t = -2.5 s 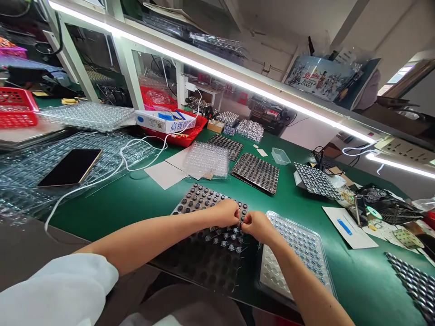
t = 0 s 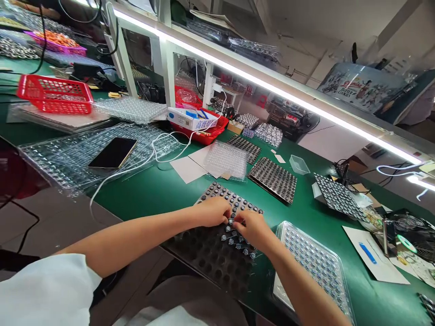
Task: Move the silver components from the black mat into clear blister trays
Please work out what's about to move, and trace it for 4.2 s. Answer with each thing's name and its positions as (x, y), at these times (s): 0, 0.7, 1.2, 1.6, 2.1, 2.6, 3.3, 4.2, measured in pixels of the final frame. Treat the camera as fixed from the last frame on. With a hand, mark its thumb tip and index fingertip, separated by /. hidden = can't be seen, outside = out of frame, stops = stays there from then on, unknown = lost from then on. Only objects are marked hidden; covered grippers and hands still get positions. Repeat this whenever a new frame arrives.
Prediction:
left hand: (227, 222)/(228, 219) (234, 210)/(228, 211) (292, 256)/(289, 256) (302, 275)/(297, 272) (271, 234)/(272, 229) (239, 228)/(239, 226) (251, 221)/(247, 221) (290, 266)/(287, 257)
right hand: (237, 223)/(236, 224) (266, 234)/(267, 236) (311, 277)/(309, 283) (321, 281)/(320, 279) (312, 270)/(311, 265) (247, 231)/(248, 233) (310, 260)/(308, 265) (310, 269)/(308, 267)

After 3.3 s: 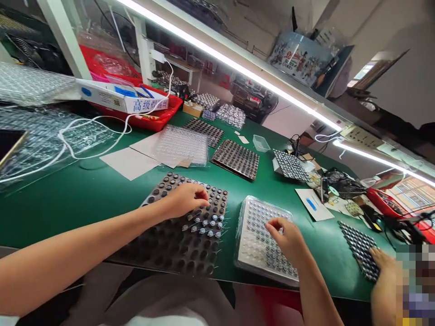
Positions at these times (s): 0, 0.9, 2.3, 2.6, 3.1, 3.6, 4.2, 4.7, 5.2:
left hand: (210, 204)/(207, 206) (251, 234)/(250, 226) (235, 220)/(232, 222) (258, 237)/(257, 237) (262, 242)/(261, 235) (189, 210)/(190, 210) (189, 218)/(188, 218) (189, 209)/(188, 210) (228, 221)/(225, 224)
right hand: (266, 224)/(265, 228) (267, 231)/(266, 230) (273, 242)/(274, 249) (267, 243)/(267, 248) (280, 245)/(278, 246) (237, 228)/(235, 228) (197, 219)/(199, 222) (205, 216)/(206, 219) (262, 239)/(262, 243)

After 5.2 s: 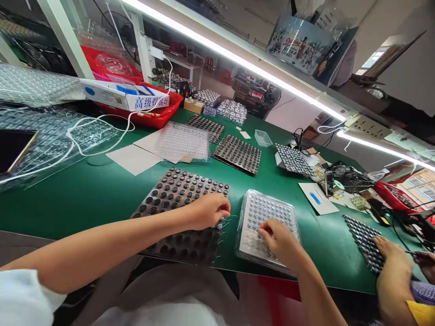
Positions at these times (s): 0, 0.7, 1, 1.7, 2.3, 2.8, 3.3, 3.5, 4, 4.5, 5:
left hand: (229, 213)/(227, 216) (253, 231)/(251, 226) (212, 201)/(214, 198) (207, 217)/(206, 215) (208, 214)/(207, 216) (209, 216)/(210, 217) (210, 215)/(208, 216) (226, 217)/(223, 218) (262, 244)/(261, 245) (229, 222)/(232, 218) (203, 223)/(204, 219)
right hand: (264, 230)/(263, 235) (270, 231)/(270, 232) (256, 228)/(255, 226) (220, 214)/(221, 216) (274, 242)/(275, 247) (270, 240)/(271, 244) (282, 249)/(280, 251) (283, 247)/(281, 248) (289, 253)/(287, 252) (263, 241)/(261, 237) (223, 214)/(224, 217)

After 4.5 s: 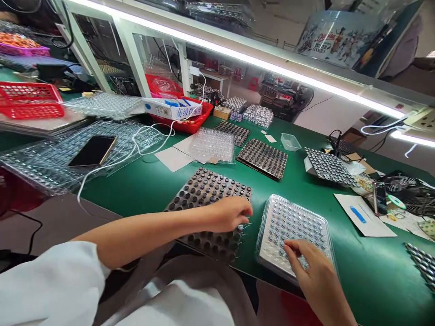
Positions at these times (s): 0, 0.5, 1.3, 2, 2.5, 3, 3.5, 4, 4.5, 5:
left hand: (250, 223)/(253, 219) (225, 220)/(226, 217) (218, 211)/(216, 213) (270, 241)/(271, 243) (264, 235)/(266, 224) (232, 228)/(233, 222) (234, 228)/(233, 226) (268, 241)/(267, 241) (287, 262)/(284, 259) (230, 214)/(232, 211)
right hand: (286, 249)/(284, 245) (244, 215)/(245, 218) (306, 261)/(307, 265) (283, 244)/(283, 246) (289, 243)/(288, 241) (242, 228)/(244, 229) (258, 230)/(258, 233) (294, 261)/(293, 270) (307, 264)/(308, 265) (274, 252)/(274, 246)

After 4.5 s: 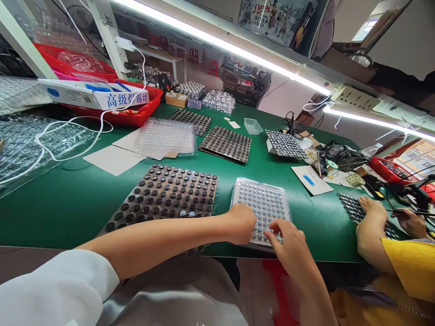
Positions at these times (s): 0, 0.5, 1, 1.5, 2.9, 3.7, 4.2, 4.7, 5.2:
black perforated mat: (167, 206) (167, 206) (167, 206) (167, 206) (167, 206) (161, 215) (150, 213) (163, 152) (245, 134)
small silver component: (192, 215) (192, 215) (188, 214) (249, 222) hidden hidden hidden hidden hidden
left hand: (252, 234)/(249, 233) (189, 206)/(192, 203) (181, 216)/(181, 212) (188, 210)/(186, 214) (115, 198)/(121, 186) (107, 218)/(109, 197) (94, 210)/(120, 196) (98, 162)/(120, 147) (116, 142)/(115, 141)
right hand: (268, 231)/(269, 231) (237, 230)/(237, 224) (190, 212)/(191, 214) (246, 222)/(247, 225) (213, 247)/(211, 229) (185, 240)/(204, 220) (182, 245)/(197, 219) (226, 171)/(237, 159) (260, 137)/(264, 138)

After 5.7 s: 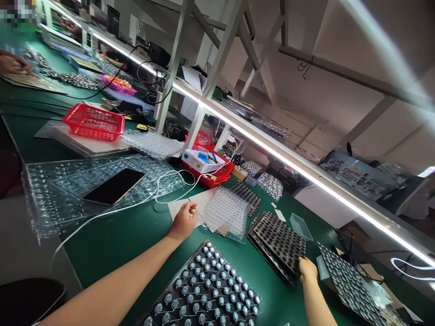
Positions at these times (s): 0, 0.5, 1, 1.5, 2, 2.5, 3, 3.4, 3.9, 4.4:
grey cardboard sheet: (204, 203) (204, 203) (204, 203) (204, 204) (206, 203) (201, 210) (212, 186) outside outside outside
left hand: (196, 211)/(196, 206) (184, 206)/(189, 201) (192, 233)/(190, 215) (192, 206)/(192, 198) (198, 199)/(197, 198) (190, 191)/(193, 193) (169, 186)/(165, 182) (256, 311)/(255, 286) outside outside
right hand: (300, 245)/(302, 244) (292, 249)/(295, 245) (234, 237)/(231, 228) (217, 238)/(220, 213) (220, 235)/(221, 216) (222, 235)/(222, 217) (238, 222)/(233, 213) outside outside outside

